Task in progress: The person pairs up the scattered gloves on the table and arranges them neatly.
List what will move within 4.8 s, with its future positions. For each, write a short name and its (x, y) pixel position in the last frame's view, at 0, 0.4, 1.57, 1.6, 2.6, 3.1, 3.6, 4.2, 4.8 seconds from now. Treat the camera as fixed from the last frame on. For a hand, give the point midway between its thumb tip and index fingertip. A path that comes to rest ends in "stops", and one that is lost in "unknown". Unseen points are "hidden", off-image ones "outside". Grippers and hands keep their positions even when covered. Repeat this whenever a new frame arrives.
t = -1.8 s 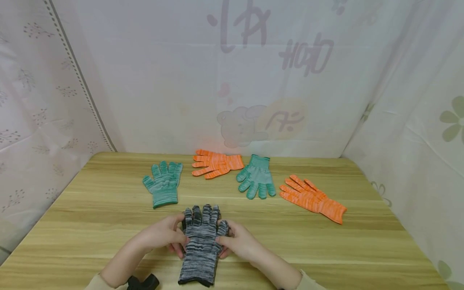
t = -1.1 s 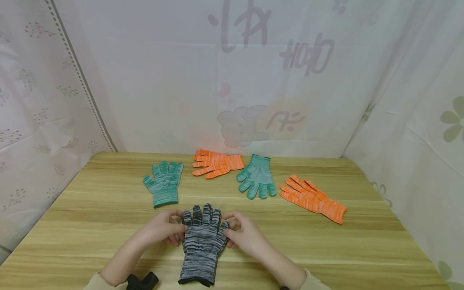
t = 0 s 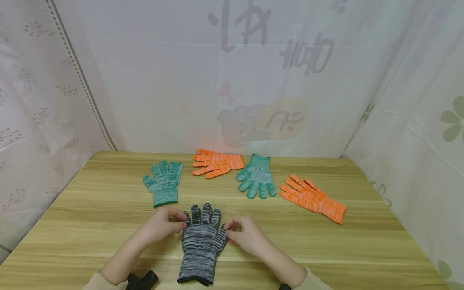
left hand: (196, 223) (198, 227) (203, 226) (203, 227) (207, 234) (207, 235) (207, 235) (205, 233) (208, 228)
right hand: (233, 233) (232, 234) (230, 228) (230, 228) (217, 246) (218, 248) (219, 246) (221, 242) (231, 229)

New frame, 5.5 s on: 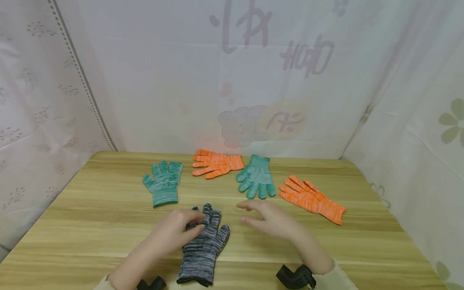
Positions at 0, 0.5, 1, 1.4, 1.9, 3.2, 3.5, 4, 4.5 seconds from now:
left hand: (214, 222) (219, 210) (214, 191) (207, 175) (201, 163) (198, 155) stops
right hand: (246, 212) (252, 199) (259, 182) (260, 168) (259, 158) unknown

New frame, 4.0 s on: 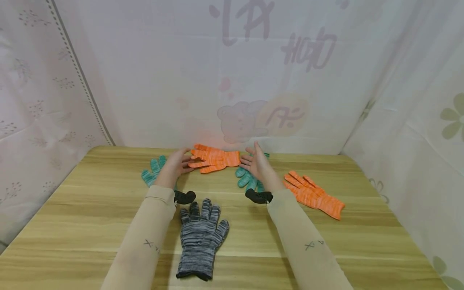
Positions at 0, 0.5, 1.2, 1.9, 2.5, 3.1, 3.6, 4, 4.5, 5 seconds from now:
orange knit glove: (218, 159) (215, 160) (215, 163) (218, 165) (219, 162) (221, 160) (223, 160) (225, 161) (227, 162) (231, 165)
left hand: (197, 149) (197, 150) (200, 155) (201, 156) (202, 156) (204, 155) (205, 154) (205, 156) (207, 158) (210, 159)
right hand: (258, 145) (253, 148) (245, 156) (245, 157) (248, 155) (251, 154) (254, 153) (257, 154) (260, 155) (264, 158)

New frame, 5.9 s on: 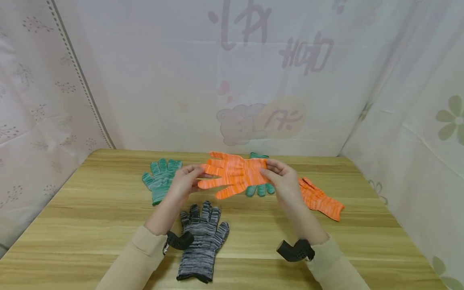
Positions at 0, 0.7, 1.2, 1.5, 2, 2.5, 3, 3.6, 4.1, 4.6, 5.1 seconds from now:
orange knit glove: (235, 172) (241, 179) (244, 181) (246, 184) (245, 188) (246, 197) (237, 204) (241, 211) (241, 212) (243, 215) (248, 220)
left hand: (213, 168) (221, 171) (229, 179) (232, 185) (234, 189) (237, 184) (239, 188) (244, 195) (245, 194) (246, 195) (250, 200)
right hand: (269, 165) (274, 169) (276, 172) (276, 175) (273, 179) (265, 191) (254, 216) (253, 239) (254, 243) (272, 206) (270, 212)

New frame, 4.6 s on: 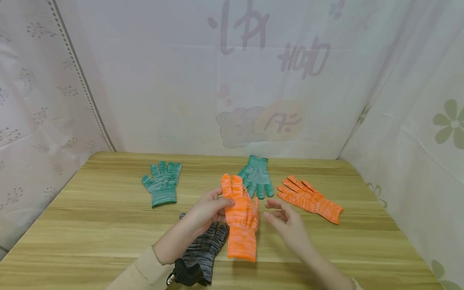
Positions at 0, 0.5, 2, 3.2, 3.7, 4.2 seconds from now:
orange knit glove: (242, 217) (247, 222) (251, 232) (258, 241) stops
left hand: (244, 197) (248, 202) (249, 209) (247, 205) (246, 207) (244, 209)
right hand: (271, 208) (268, 214) (269, 221) (275, 226) stops

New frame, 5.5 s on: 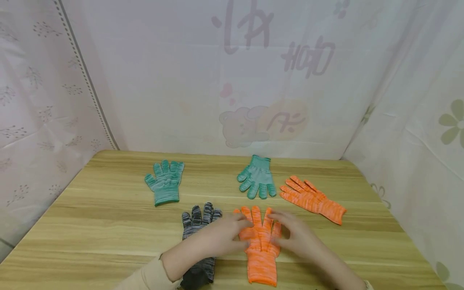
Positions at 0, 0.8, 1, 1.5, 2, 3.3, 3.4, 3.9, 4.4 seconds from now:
left hand: (261, 235) (263, 267) (260, 270) (260, 273) (262, 266) (290, 218) (291, 215) (290, 203) (297, 203)

